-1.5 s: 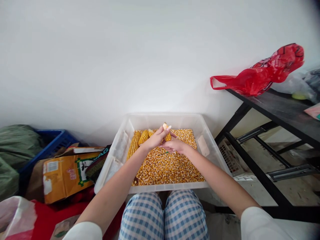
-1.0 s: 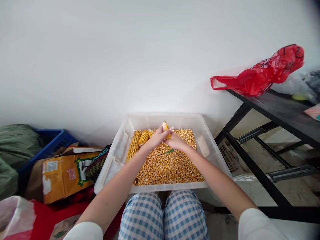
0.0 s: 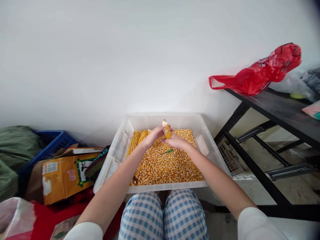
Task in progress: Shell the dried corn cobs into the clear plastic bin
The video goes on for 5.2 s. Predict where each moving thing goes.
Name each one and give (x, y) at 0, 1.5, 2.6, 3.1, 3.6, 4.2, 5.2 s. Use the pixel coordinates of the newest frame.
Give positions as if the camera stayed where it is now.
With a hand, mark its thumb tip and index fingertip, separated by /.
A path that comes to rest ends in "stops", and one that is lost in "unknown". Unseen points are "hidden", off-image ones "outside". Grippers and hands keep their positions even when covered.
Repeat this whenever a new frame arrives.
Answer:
partly shelled corn cob: (167, 131) (168, 135) (166, 133) (166, 132) (167, 134) (167, 133) (156, 129)
left hand: (166, 126)/(171, 128) (170, 128)/(171, 133) (171, 132)/(169, 133) (172, 133)/(169, 131) (171, 137)/(168, 136) (171, 133)/(171, 133) (164, 131)/(163, 125)

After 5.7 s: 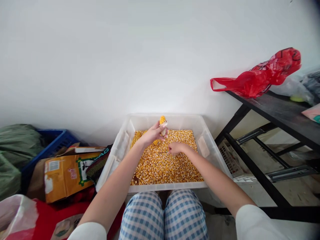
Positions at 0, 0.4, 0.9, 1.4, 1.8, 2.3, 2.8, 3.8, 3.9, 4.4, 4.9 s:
green-handled screwdriver: (167, 153) (174, 129) (183, 122) (181, 123) (180, 124) (178, 125) (177, 125) (175, 126) stops
left hand: (167, 125)/(168, 122) (165, 124)/(166, 121) (165, 121)/(171, 127) (165, 120)/(172, 129) (166, 121)/(172, 129) (166, 123)/(169, 133) (167, 125)/(167, 134) (167, 125)/(165, 135) stops
right hand: (169, 154)/(171, 153) (172, 129)/(172, 129) (186, 115)/(188, 119) (181, 119)/(184, 123) (180, 122)/(182, 124) (178, 123)/(178, 126) (182, 118)/(180, 124) (176, 123)/(177, 127) (178, 121)/(178, 125) (180, 119)/(179, 125) (177, 123)/(177, 127)

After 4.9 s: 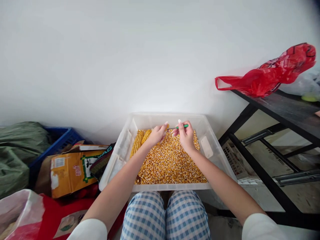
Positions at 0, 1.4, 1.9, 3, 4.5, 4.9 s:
right hand: (180, 123)/(180, 127) (186, 119)/(185, 123) (184, 120)/(184, 124) (184, 119)/(183, 124) (181, 122)/(181, 127) (181, 123)/(181, 127)

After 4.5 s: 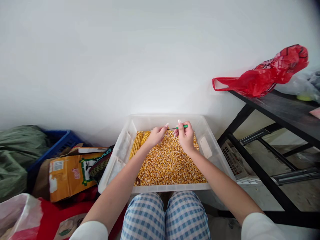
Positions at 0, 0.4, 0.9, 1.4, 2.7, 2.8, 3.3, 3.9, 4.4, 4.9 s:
green-handled screwdriver: (178, 128) (178, 128) (178, 127) (180, 127) (178, 128) (178, 128) (178, 127) (177, 128) (182, 123) (180, 124)
left hand: (168, 126)/(166, 135) (168, 126)/(166, 136) (169, 128)/(164, 137) (169, 126)/(166, 136) (171, 132)/(161, 140) (171, 132)/(161, 140) (171, 130)/(164, 140) (173, 131)/(166, 140) (166, 126)/(168, 137) (168, 124)/(169, 141)
right hand: (180, 123)/(180, 128) (179, 124)/(180, 128) (180, 122)/(180, 127) (184, 119)/(182, 126) (181, 120)/(180, 126) (181, 119)/(180, 126) (182, 118)/(179, 127) (177, 122)/(176, 131) (183, 117)/(180, 124) (180, 119)/(176, 125)

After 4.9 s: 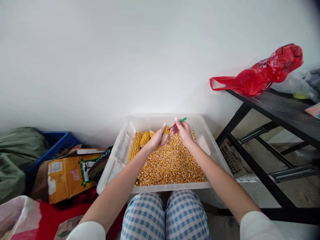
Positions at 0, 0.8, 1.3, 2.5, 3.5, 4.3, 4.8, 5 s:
right hand: (178, 119)/(174, 125) (175, 122)/(173, 126) (173, 125)/(171, 129) (175, 122)/(172, 128) (166, 127)/(169, 131) (165, 129)/(170, 131) stops

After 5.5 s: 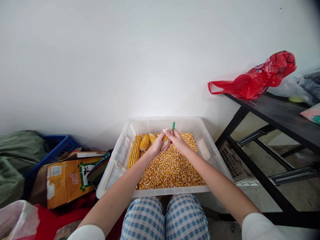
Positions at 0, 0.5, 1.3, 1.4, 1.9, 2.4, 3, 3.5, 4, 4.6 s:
left hand: (166, 130)/(166, 143) (165, 129)/(168, 141) (165, 129)/(170, 142) (165, 129)/(169, 141) (165, 129)/(172, 137) (168, 131)/(170, 138) (168, 131)/(168, 140) (168, 130)/(172, 135) (168, 130)/(170, 137) (170, 133)/(173, 136)
right hand: (166, 132)/(168, 135) (165, 135)/(169, 136) (167, 132)/(167, 133) (167, 132)/(168, 133) (167, 133)/(168, 134) (165, 135)/(169, 135) (164, 138)/(168, 135) (164, 136)/(166, 132) (165, 136)/(167, 135) (166, 134)/(168, 135)

